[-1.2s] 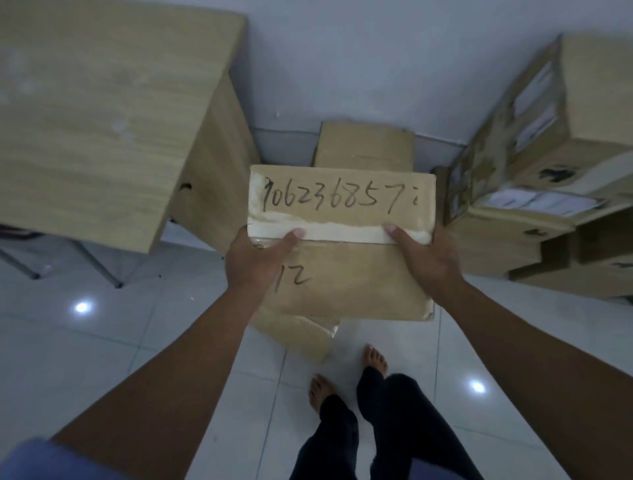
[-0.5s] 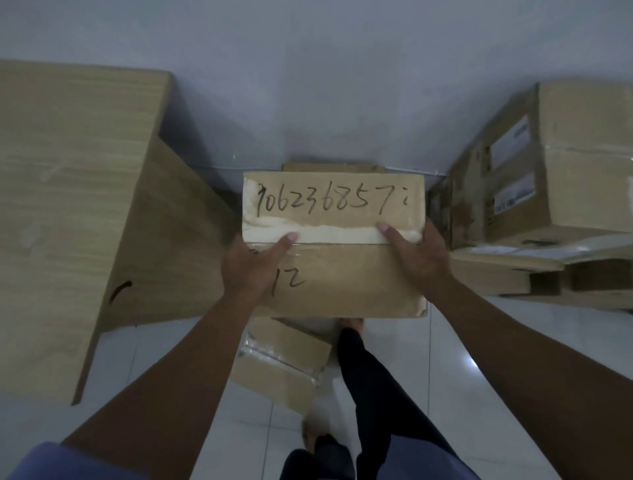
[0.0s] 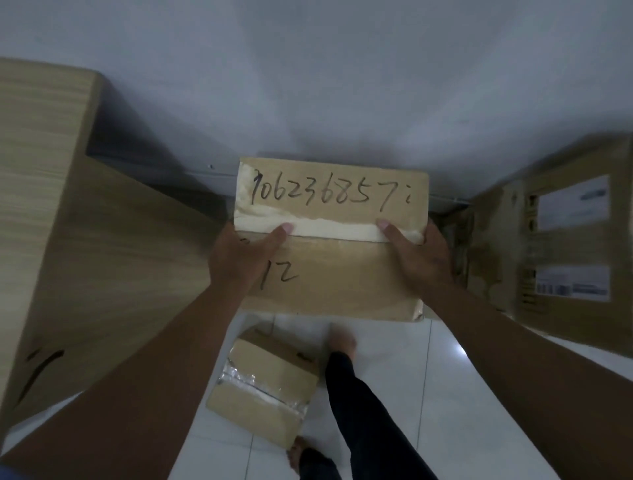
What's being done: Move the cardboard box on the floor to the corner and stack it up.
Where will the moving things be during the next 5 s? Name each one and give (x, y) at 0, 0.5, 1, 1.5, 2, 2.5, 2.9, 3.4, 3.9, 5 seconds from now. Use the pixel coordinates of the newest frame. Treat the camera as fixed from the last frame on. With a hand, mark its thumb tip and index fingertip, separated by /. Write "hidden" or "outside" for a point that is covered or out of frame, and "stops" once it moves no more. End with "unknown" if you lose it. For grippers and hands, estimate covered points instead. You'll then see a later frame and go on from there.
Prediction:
cardboard box with handwritten numbers: (330, 239) (330, 231) (333, 213) (344, 193) (344, 193) (344, 193) (344, 193) (344, 193) (344, 193) hidden
plain cardboard box with clear tape: (264, 391) (264, 391) (264, 391) (264, 391) (264, 391) (264, 391) (269, 386) (270, 395) (261, 445) (282, 363)
left hand: (287, 225)/(259, 215) (292, 204)/(262, 199) (289, 193)/(242, 181) (269, 336)/(218, 301) (250, 459)/(223, 408) (247, 416)/(224, 383) (249, 377)/(223, 354) (248, 388)/(225, 374) (216, 452)/(176, 428) (158, 381)/(111, 315)
right hand: (384, 222)/(404, 212) (378, 202)/(399, 199) (382, 197)/(409, 189) (382, 326)/(416, 301) (299, 465)/(340, 426) (288, 426)/(323, 406) (287, 395)/(320, 386) (291, 406)/(317, 398) (297, 468)/(341, 449) (410, 367)/(463, 334)

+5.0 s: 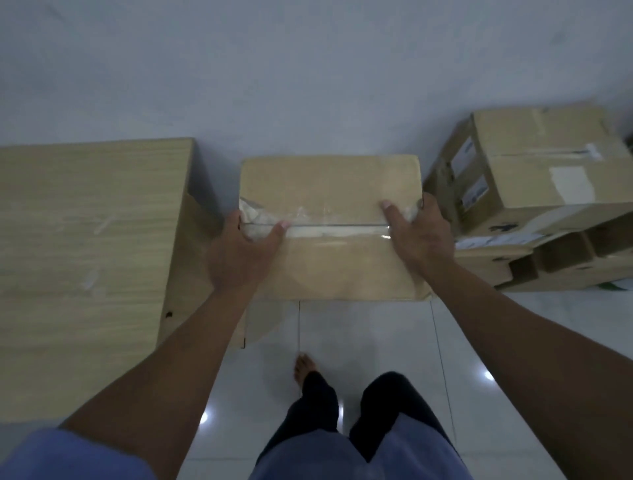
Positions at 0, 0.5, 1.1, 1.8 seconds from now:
plain cardboard box with clear tape: (331, 229) (337, 166) (332, 158) (333, 161)
left hand: (286, 217)/(248, 216) (298, 159)/(266, 160) (323, 190)/(291, 156) (315, 218)/(307, 166)
right hand: (387, 198)/(411, 198) (377, 139)/(398, 143) (353, 161)/(365, 133) (350, 212)/(354, 166)

